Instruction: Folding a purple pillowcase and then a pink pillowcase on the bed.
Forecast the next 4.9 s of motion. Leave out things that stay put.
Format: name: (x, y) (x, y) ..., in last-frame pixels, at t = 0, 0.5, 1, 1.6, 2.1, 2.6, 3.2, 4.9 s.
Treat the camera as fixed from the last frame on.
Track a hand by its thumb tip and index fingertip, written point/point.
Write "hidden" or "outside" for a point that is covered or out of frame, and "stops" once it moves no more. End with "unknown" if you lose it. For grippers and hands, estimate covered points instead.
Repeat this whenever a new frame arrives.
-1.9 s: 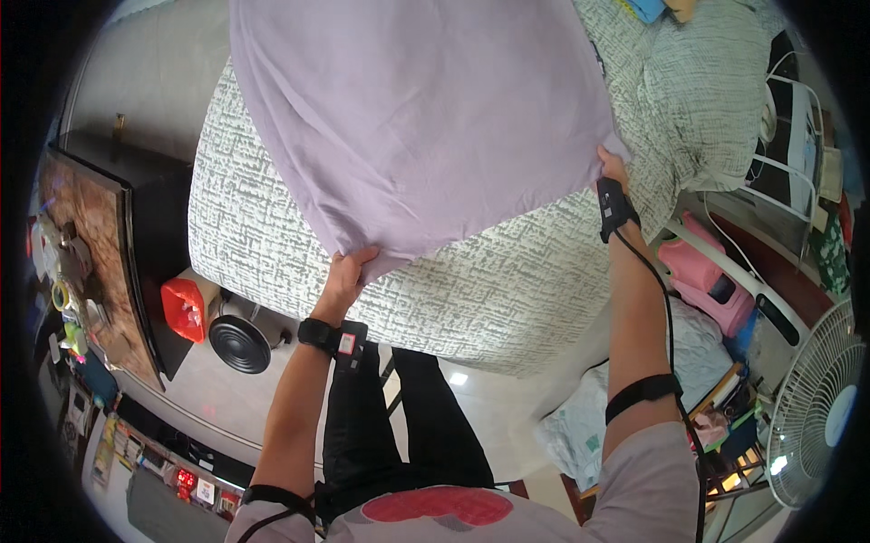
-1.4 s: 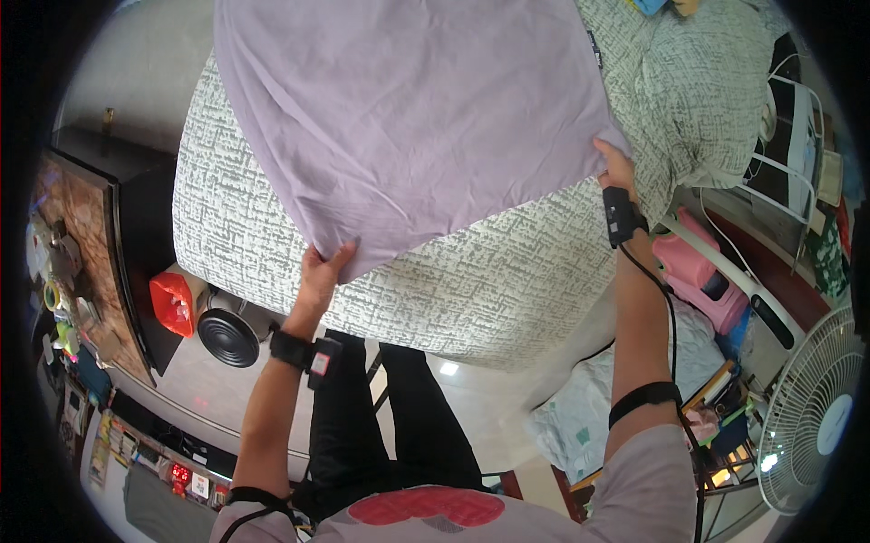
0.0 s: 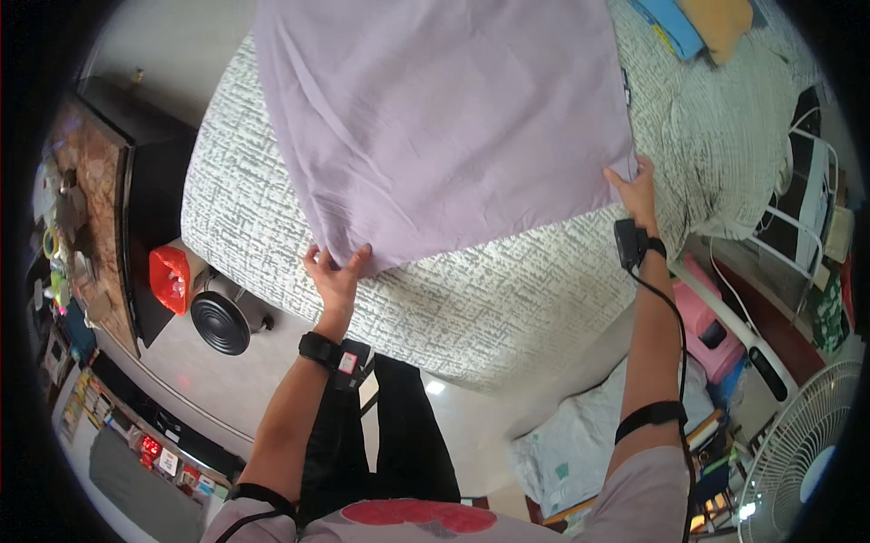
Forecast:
purple pillowcase: (449, 88) (436, 24) (400, 71) (415, 71) (417, 145) (405, 213) (399, 206) (397, 164)
left hand: (366, 246)/(344, 241) (325, 273)/(326, 267) (418, 384)/(415, 367) (355, 374)/(360, 362) (349, 296)/(365, 293) (260, 243)/(268, 239) (185, 149)/(187, 153) (49, 276)/(54, 275)
right hand: (608, 168)/(636, 155) (621, 187)/(633, 169) (475, 358)/(468, 355) (387, 387)/(393, 373) (480, 471)/(484, 457) (520, 496)/(522, 486) (522, 501)/(519, 502) (681, 425)/(680, 401)

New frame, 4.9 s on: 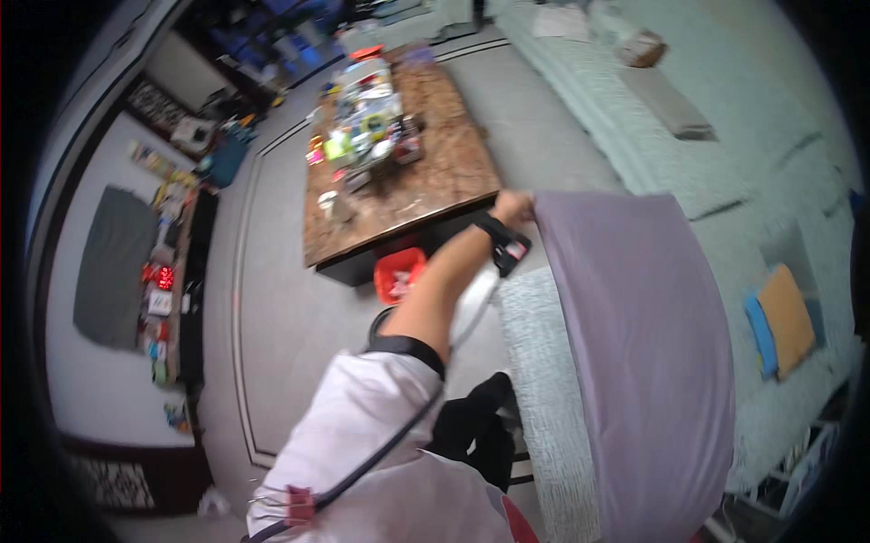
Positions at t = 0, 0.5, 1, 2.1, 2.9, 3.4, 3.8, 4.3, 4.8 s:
purple pillowcase: (646, 360) (622, 350) (622, 350) (605, 346) (595, 351) (607, 379) (624, 374) (666, 440) (632, 438)
left hand: (476, 187)/(476, 193) (373, 344)/(372, 342) (241, 340)/(239, 341) (514, 280)/(504, 263) (510, 261)/(509, 258) (506, 256)/(504, 254) (543, 244)/(545, 243) (626, 487)/(636, 484) (564, 418)/(580, 405)
right hand: (704, 520)/(701, 516) (646, 437)/(640, 437) (607, 444)/(605, 446) (559, 411)/(559, 411) (553, 432)/(550, 430) (550, 455)/(546, 455) (559, 404)/(574, 405) (608, 507)/(633, 489) (592, 497)/(588, 500)

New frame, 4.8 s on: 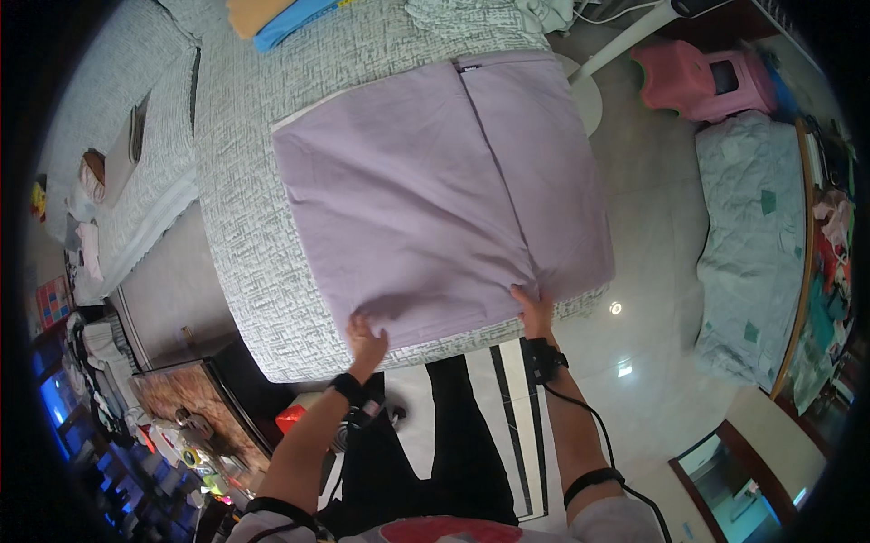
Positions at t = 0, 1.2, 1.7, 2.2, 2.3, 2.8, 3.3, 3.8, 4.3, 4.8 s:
purple pillowcase: (442, 204) (466, 203) (472, 218) (461, 230) (443, 229) (429, 230) (441, 235) (436, 218) (442, 208) (438, 219)
left hand: (385, 327)/(369, 307) (400, 337)/(403, 306) (398, 336)/(381, 312) (300, 341)/(290, 312) (282, 335)/(277, 313) (261, 309)/(263, 292) (293, 306)/(296, 291) (297, 310)/(301, 289) (289, 239)/(295, 246) (287, 290)/(288, 280)
right hand: (516, 285)/(531, 275) (622, 203)/(620, 197) (621, 270)/(620, 269) (641, 220)/(640, 215) (602, 255)/(600, 245) (595, 246)/(587, 245) (540, 313)/(550, 308) (543, 313)/(550, 299) (549, 286)/(548, 283) (539, 313)/(543, 299)

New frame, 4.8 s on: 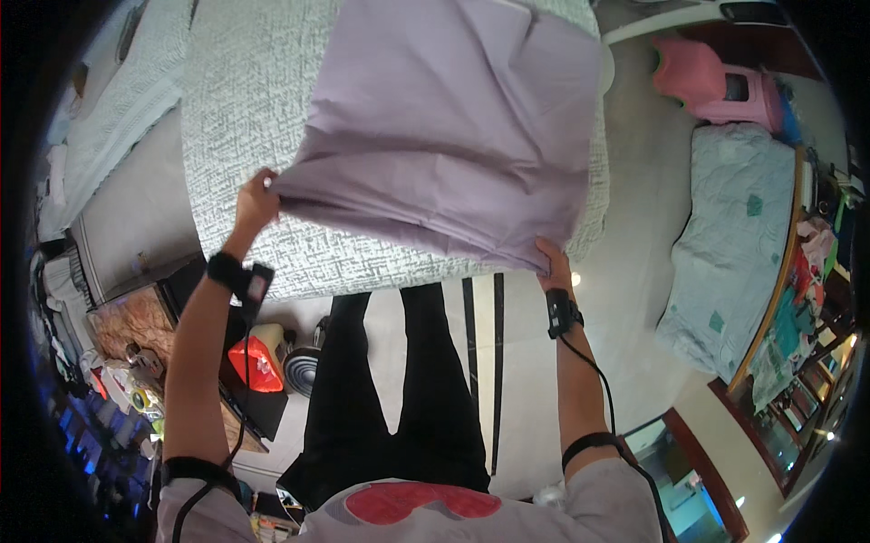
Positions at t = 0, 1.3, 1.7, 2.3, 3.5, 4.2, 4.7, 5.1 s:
purple pillowcase: (449, 133) (317, 131) (360, 135) (358, 136) (312, 83) (373, 126) stops
left hand: (270, 183)/(273, 172) (160, 316)/(163, 299) (234, 282)/(233, 267) (249, 176)/(235, 163) (74, 241)/(87, 205) (282, 287)/(293, 252) (250, 79)/(251, 58) (255, 51)/(257, 30)
right hand: (543, 243)/(546, 232) (537, 281)/(544, 246) (511, 208)/(512, 210) (473, 68)/(495, 72) (634, 85)/(631, 62) (501, 254)/(497, 239) (467, 30)/(477, 9) outside

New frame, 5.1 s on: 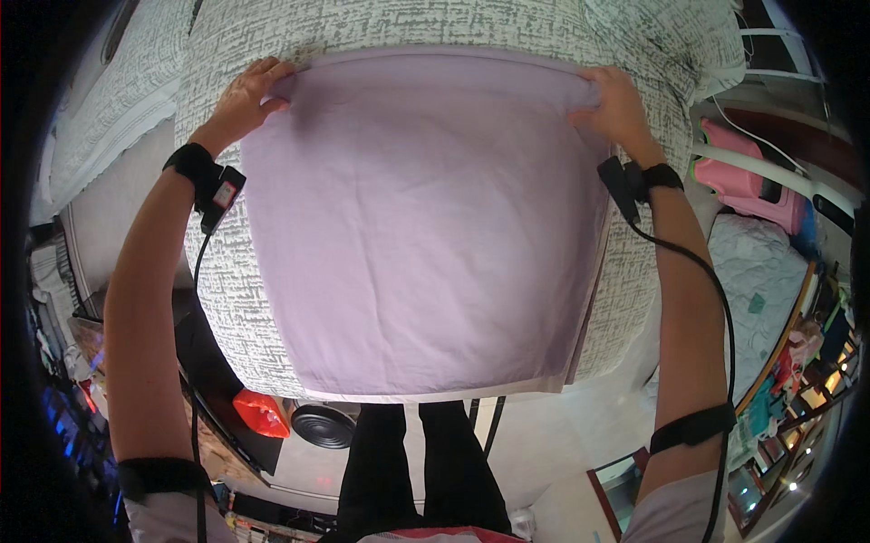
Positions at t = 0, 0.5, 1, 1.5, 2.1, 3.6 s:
purple pillowcase: (424, 217) (429, 213) (427, 214) (430, 219) (430, 219) (436, 158)
left hand: (284, 99)/(288, 64) (243, 81)/(246, 74) (249, 84)/(256, 72) (284, 111)/(295, 83) (280, 329)/(298, 323) (248, 138)/(248, 131)
right hand: (580, 102)/(589, 64) (606, 79)/(615, 68) (585, 80)/(593, 68) (584, 107)/(611, 82) (596, 329)/(580, 319) (619, 186)/(619, 165)

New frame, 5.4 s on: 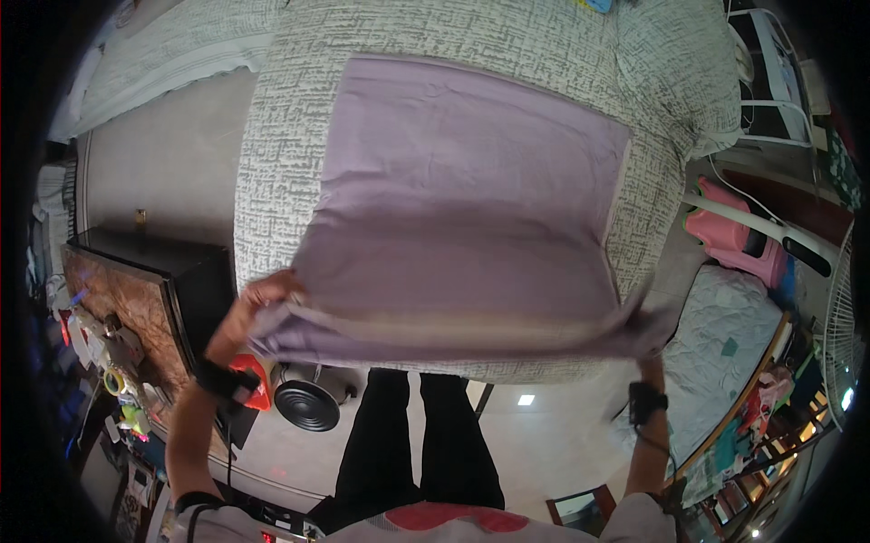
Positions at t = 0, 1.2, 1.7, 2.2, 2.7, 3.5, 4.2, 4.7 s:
purple pillowcase: (462, 224) (437, 218) (421, 204) (439, 202) (440, 234) (406, 213) (418, 221) (415, 204)
left hand: (274, 292)/(289, 298) (518, 268)/(535, 240) (360, 328)/(388, 313) (345, 301)/(329, 281) (449, 409)/(448, 380) (323, 344)/(321, 336) (418, 376)/(415, 350) (379, 365)/(376, 348)
right hand: (612, 324)/(612, 306) (544, 336)/(555, 310) (382, 306)/(399, 240) (433, 87)/(480, 76) (450, 79)/(464, 31) (356, 311)/(330, 268) (346, 339)/(341, 294) (332, 308)/(336, 278)

